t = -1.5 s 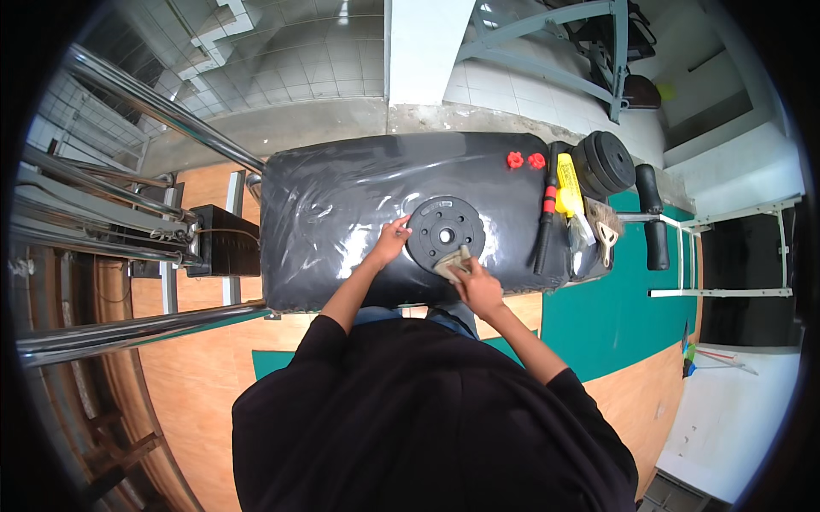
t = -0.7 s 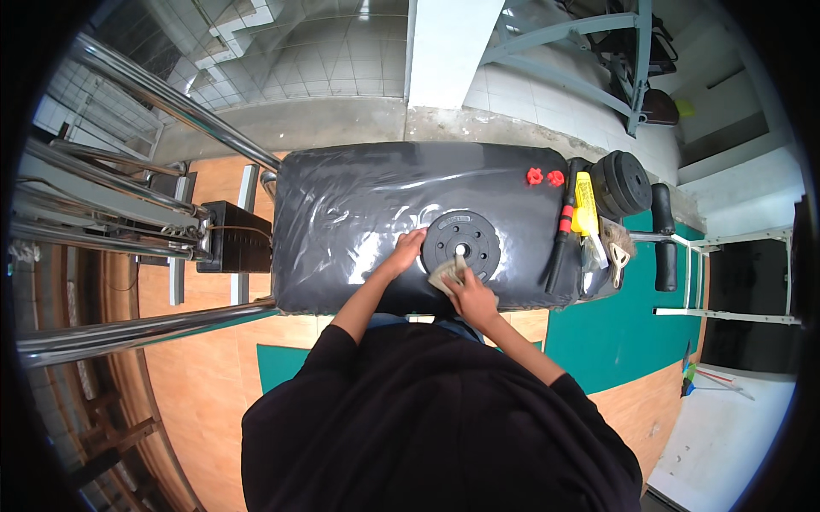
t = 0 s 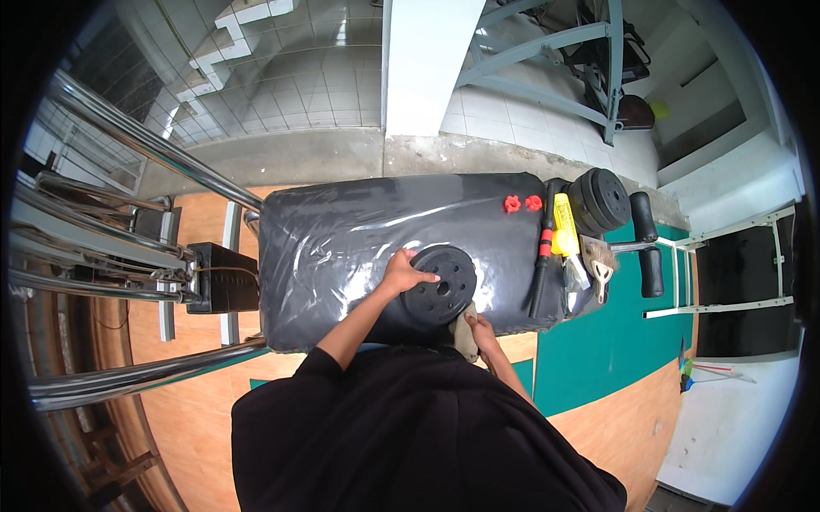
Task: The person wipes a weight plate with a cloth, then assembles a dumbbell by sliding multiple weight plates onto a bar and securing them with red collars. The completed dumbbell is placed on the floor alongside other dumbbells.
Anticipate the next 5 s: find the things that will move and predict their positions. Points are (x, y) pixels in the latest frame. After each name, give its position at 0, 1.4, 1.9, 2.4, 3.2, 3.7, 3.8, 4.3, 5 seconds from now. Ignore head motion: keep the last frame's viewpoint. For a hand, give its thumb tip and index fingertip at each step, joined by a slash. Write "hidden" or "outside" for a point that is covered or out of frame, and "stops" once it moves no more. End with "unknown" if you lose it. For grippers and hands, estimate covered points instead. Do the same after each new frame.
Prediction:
black weight plate: (439, 287) (428, 257) (426, 253) (426, 258) (427, 253) (428, 259) (422, 260) (438, 263) (441, 263)
beige cloth: (465, 334) (456, 252) (468, 253) (463, 260) (471, 253) (451, 247) (438, 244) (477, 265) (452, 295)
left hand: (437, 278)/(411, 256) (423, 272)/(420, 249) (405, 274)/(396, 254) (418, 275)/(410, 250) (412, 271)/(402, 247) (415, 274)/(412, 255) (417, 274)/(414, 254) (417, 284)/(422, 258) (418, 287)/(429, 281)
right hand: (465, 312)/(460, 312) (458, 246)/(460, 235) (475, 234)/(468, 234) (468, 244)/(468, 237) (475, 237)/(475, 231) (451, 254)/(454, 241) (440, 260)/(443, 244) (480, 257)/(483, 246) (454, 315)/(454, 299)

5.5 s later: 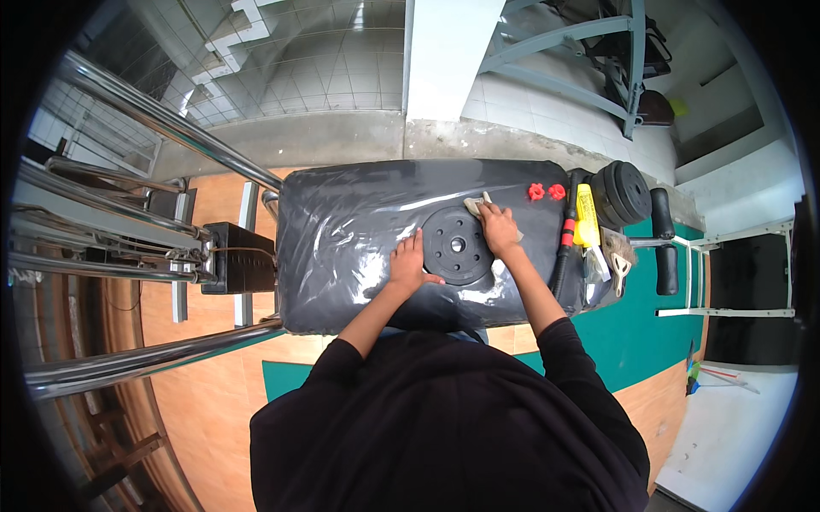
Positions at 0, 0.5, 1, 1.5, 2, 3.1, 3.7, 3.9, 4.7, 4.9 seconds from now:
beige cloth: (479, 209) (473, 281) (487, 211) (445, 245) (494, 228) (440, 289) (444, 231) (468, 254) (458, 209) (451, 250)
left hand: (442, 286)/(416, 228) (442, 292)/(417, 235) (430, 281)/(417, 233) (433, 279)/(417, 235) (425, 276)/(423, 238) (406, 254)/(424, 249) (403, 246)/(416, 238) (403, 246)/(414, 236) (408, 251)/(415, 235) (410, 253)/(416, 239)
right hand: (481, 215)/(481, 204) (479, 300)/(473, 285) (480, 217)/(490, 196) (449, 272)/(442, 248) (485, 225)/(498, 218) (424, 266)/(430, 258) (437, 248)/(436, 233) (449, 241)/(450, 232) (451, 225)/(439, 208) (450, 263)/(436, 249)

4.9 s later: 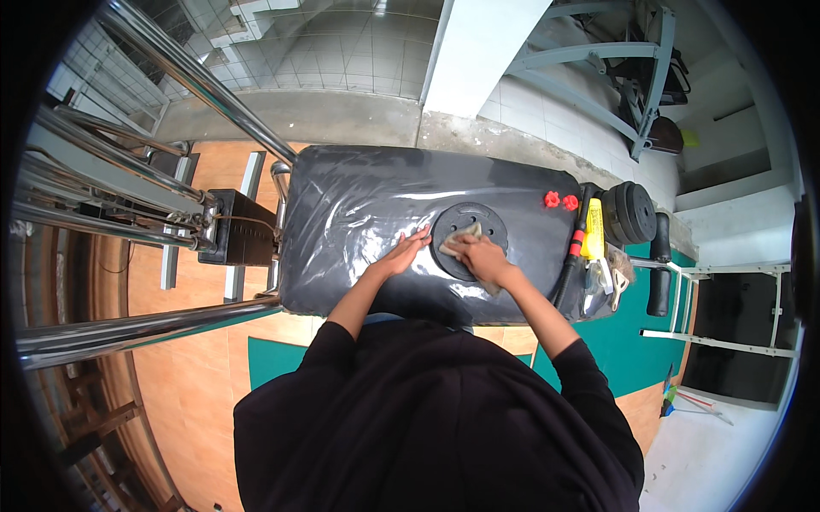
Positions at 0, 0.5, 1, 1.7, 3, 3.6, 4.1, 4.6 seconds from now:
beige cloth: (465, 244) (499, 248) (452, 205) (453, 212) (452, 220) (508, 255) (448, 237) (472, 299)
left hand: (422, 243)/(429, 230) (447, 258)/(427, 222) (423, 251)/(424, 225) (405, 208)/(423, 225) (408, 212)/(424, 226) (407, 217)/(423, 228) (412, 213)/(426, 228) (418, 222)/(422, 230)
right hand: (462, 257)/(449, 242) (500, 230)/(507, 216) (446, 217)/(448, 202) (443, 226)/(448, 215) (443, 239)/(439, 219) (508, 271)/(511, 255) (437, 256)/(429, 238) (477, 284)/(475, 275)

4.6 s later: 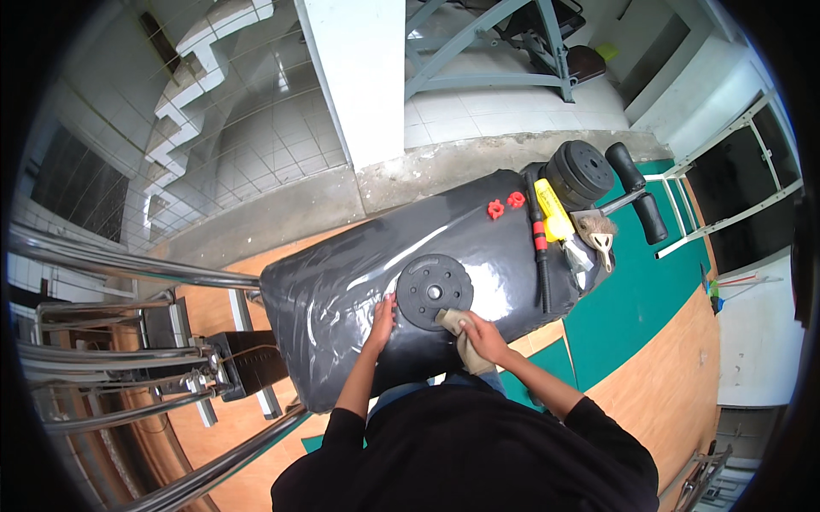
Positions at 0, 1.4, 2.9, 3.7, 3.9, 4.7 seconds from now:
black weight plate: (434, 292) (434, 292) (434, 292) (434, 292) (432, 281) (427, 320)
beige cloth: (464, 338) (415, 233) (456, 271) (504, 258) (504, 267) (504, 267)
left hand: (384, 293)/(395, 295) (404, 318)/(385, 302) (424, 320)/(389, 285) (422, 318)/(389, 286) (423, 317)/(391, 285) (407, 334)/(395, 315)
right hand: (459, 326)/(455, 317) (404, 255)/(401, 244) (458, 292)/(450, 275) (459, 264)/(465, 234) (432, 275)/(445, 236) (436, 330)/(445, 306)

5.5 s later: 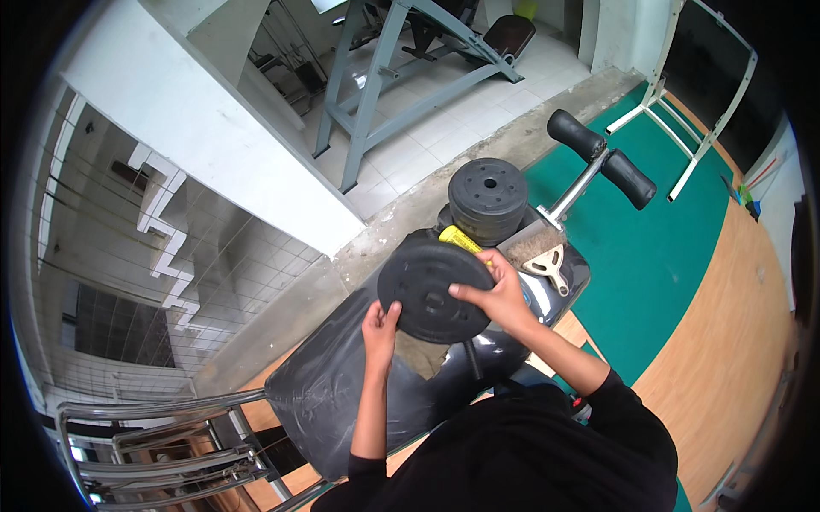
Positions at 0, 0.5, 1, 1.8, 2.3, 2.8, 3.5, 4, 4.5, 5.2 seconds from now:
black weight plate: (434, 293) (490, 182) stops
black and red dumbbell bar: (473, 358) (473, 358) (473, 358) (448, 294) (439, 299) (346, 373) (291, 435) (297, 398) (297, 385) (269, 371)
clear spray bottle: (536, 297) (536, 297) (536, 297) (536, 297) (536, 297) (536, 297) (504, 306) (423, 387) (407, 342) (452, 370)
left hand: (397, 303)/(396, 297) (465, 183)/(458, 191) (469, 194)/(449, 198) (475, 356)/(459, 359) (468, 346)/(461, 353) (409, 400)/(406, 404) (359, 430)/(366, 433) (364, 399)/(357, 397) (363, 387)/(355, 383) (345, 352)/(348, 344)
right hand: (450, 289)/(465, 260) (511, 173)/(523, 176) (514, 184)/(521, 185) (543, 207)/(546, 208) (541, 226)/(542, 226) (476, 283)/(467, 274) (489, 305)/(487, 284) (388, 358)/(387, 353) (369, 323)/(381, 320) (418, 361)/(427, 355)

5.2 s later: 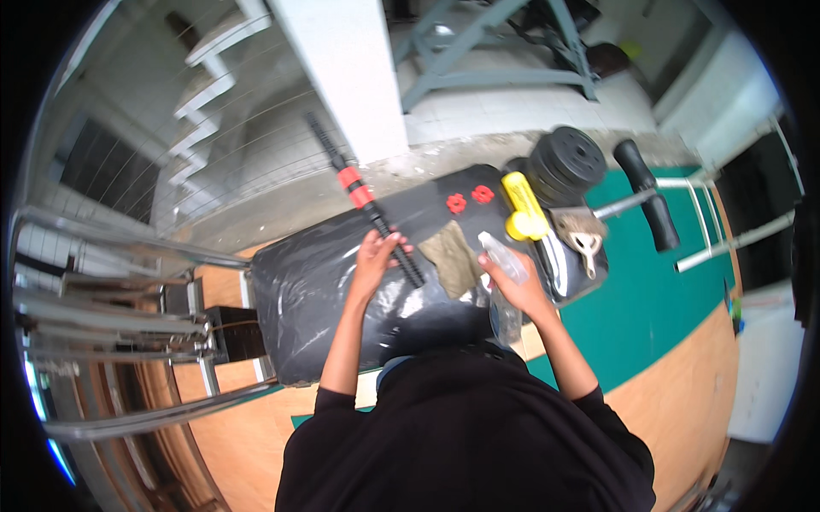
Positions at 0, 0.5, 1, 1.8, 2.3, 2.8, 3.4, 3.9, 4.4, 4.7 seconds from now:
beige cloth: (451, 259) (451, 259) (451, 259) (354, 212) (292, 242) (288, 217) (290, 226) (346, 289) (332, 270) (339, 298)
black and red dumbbell bar: (360, 192) (350, 267) (347, 296) (329, 315) (303, 310) (303, 285) (306, 255) (254, 230) (308, 225) (320, 262)
clear spray bottle: (505, 287) (537, 269) stops
left hand: (392, 235)/(394, 230) (375, 302)/(375, 306) (372, 322)/(379, 331) (338, 365)/(336, 364) (310, 360)/(303, 352) (308, 340)/(323, 337) (298, 300)/(323, 301) (264, 283)/(290, 278) (313, 270)/(296, 268) (244, 246)/(273, 221)
right hand: (479, 264)/(483, 264) (515, 277)/(512, 257) (526, 290)/(545, 239) (347, 209)/(344, 192) (293, 254)/(282, 243) (295, 226)/(278, 221) (298, 239)/(283, 230) (352, 257)/(341, 250) (321, 253)/(328, 232) (348, 292)/(341, 281)

